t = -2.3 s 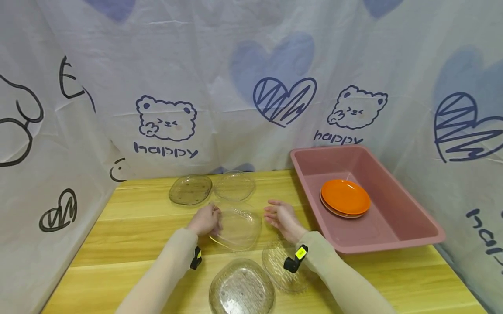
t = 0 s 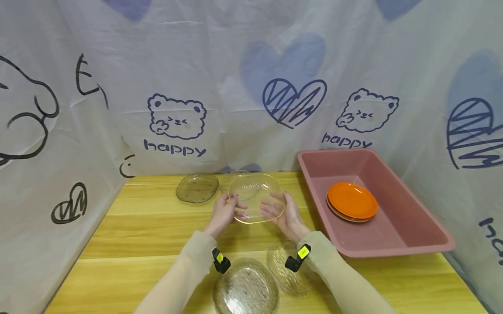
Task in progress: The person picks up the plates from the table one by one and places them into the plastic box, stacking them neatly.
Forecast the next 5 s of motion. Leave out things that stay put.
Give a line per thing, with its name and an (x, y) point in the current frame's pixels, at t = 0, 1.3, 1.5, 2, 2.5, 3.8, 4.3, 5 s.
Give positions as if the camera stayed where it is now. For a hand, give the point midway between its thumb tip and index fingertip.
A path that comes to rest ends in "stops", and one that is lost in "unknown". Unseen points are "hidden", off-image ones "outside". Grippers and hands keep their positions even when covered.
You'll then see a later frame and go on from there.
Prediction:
clear plastic plate: (256, 198) (261, 200) (263, 197) (285, 178) (326, 167) (358, 184) (355, 189) (354, 192)
left hand: (237, 195) (240, 195) (237, 192) (248, 187) (288, 190) (319, 214) stops
right hand: (274, 191) (274, 198) (277, 195) (299, 177) (335, 166) (365, 182) (363, 186) (365, 188)

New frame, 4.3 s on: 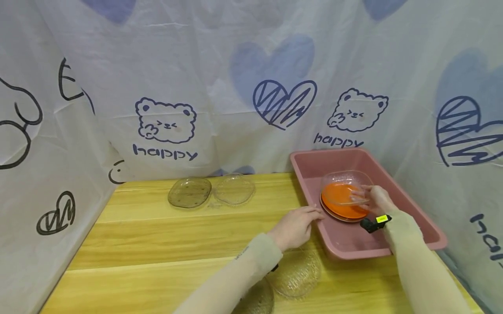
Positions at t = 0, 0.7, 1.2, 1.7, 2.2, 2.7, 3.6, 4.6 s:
clear plastic plate: (347, 188) (347, 192) (347, 194) (347, 195) (346, 195) (346, 195) (345, 197) (347, 200)
left hand: (312, 215) (312, 215) (312, 216) (311, 215) (311, 215) (311, 215) (310, 215) (258, 230)
right hand: (356, 185) (358, 187) (361, 188) (363, 189) (362, 194) (361, 196) (357, 189) (301, 177)

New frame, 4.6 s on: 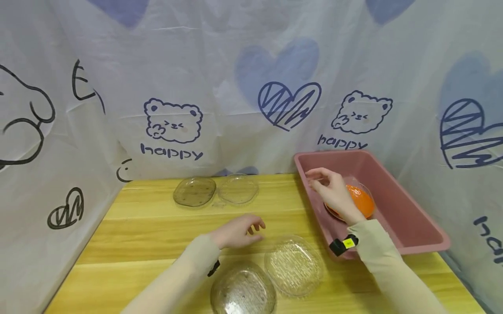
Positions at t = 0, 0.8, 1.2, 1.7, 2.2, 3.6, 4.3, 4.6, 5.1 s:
smoky gray plastic plate: (243, 291) (243, 291) (239, 288) (238, 286) (230, 273) (221, 260) (225, 250) (229, 241) (231, 229)
left hand: (262, 229) (237, 258) (238, 260) (236, 255) (227, 241) (223, 235) (224, 225) (225, 217) (223, 211)
right hand: (305, 177) (255, 205) (250, 213) (252, 214) (251, 212) (251, 215) (256, 213) (257, 212) (259, 210)

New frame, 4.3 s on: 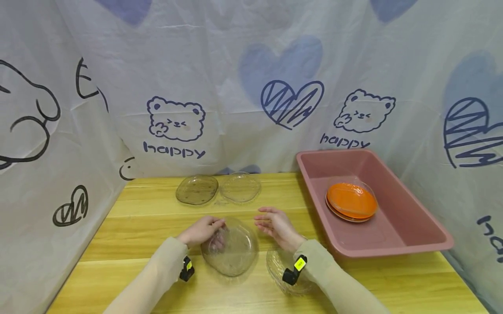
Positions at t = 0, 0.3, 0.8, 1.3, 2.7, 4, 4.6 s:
smoky gray plastic plate: (229, 248) (233, 238) (236, 227) (244, 219) (252, 220) (265, 194) (295, 177)
left hand: (226, 223) (227, 216) (226, 209) (228, 205) (234, 206) (236, 194) (262, 192)
right hand: (258, 211) (259, 211) (262, 208) (260, 204) (262, 209) (278, 187) (306, 173)

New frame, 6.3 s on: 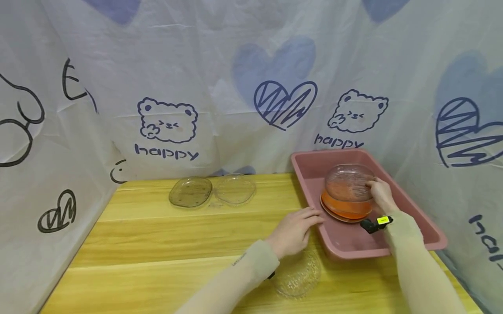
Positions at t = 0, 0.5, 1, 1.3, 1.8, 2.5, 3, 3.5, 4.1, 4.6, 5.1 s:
smoky gray plastic plate: (351, 183) (348, 188) (346, 189) (346, 190) (345, 192) (346, 194) stops
right hand: (359, 176) (357, 179) (358, 181) (357, 181) (360, 182) (357, 193) (357, 199) (359, 198) (360, 195) (359, 193) (355, 182)

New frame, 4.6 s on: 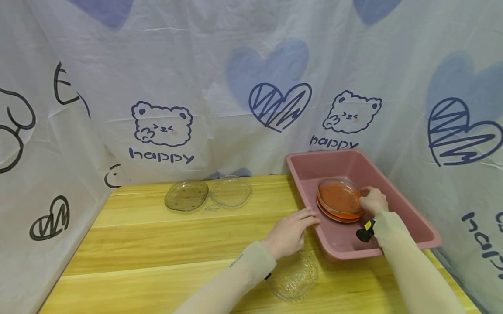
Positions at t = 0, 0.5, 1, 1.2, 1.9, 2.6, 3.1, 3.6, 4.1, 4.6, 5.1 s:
clear textured plastic plate: (292, 273) (292, 273) (292, 273) (292, 273) (283, 267) (246, 254) (238, 251) (238, 251) (233, 248) (230, 249) (228, 236)
left hand: (305, 221) (286, 214) (274, 228) (273, 232) (263, 238) (230, 236) (226, 233) (227, 233) (222, 227) (221, 223) (221, 216)
right hand: (355, 193) (351, 182) (322, 169) (313, 170) (287, 177) (263, 192) (257, 206) (258, 212) stops

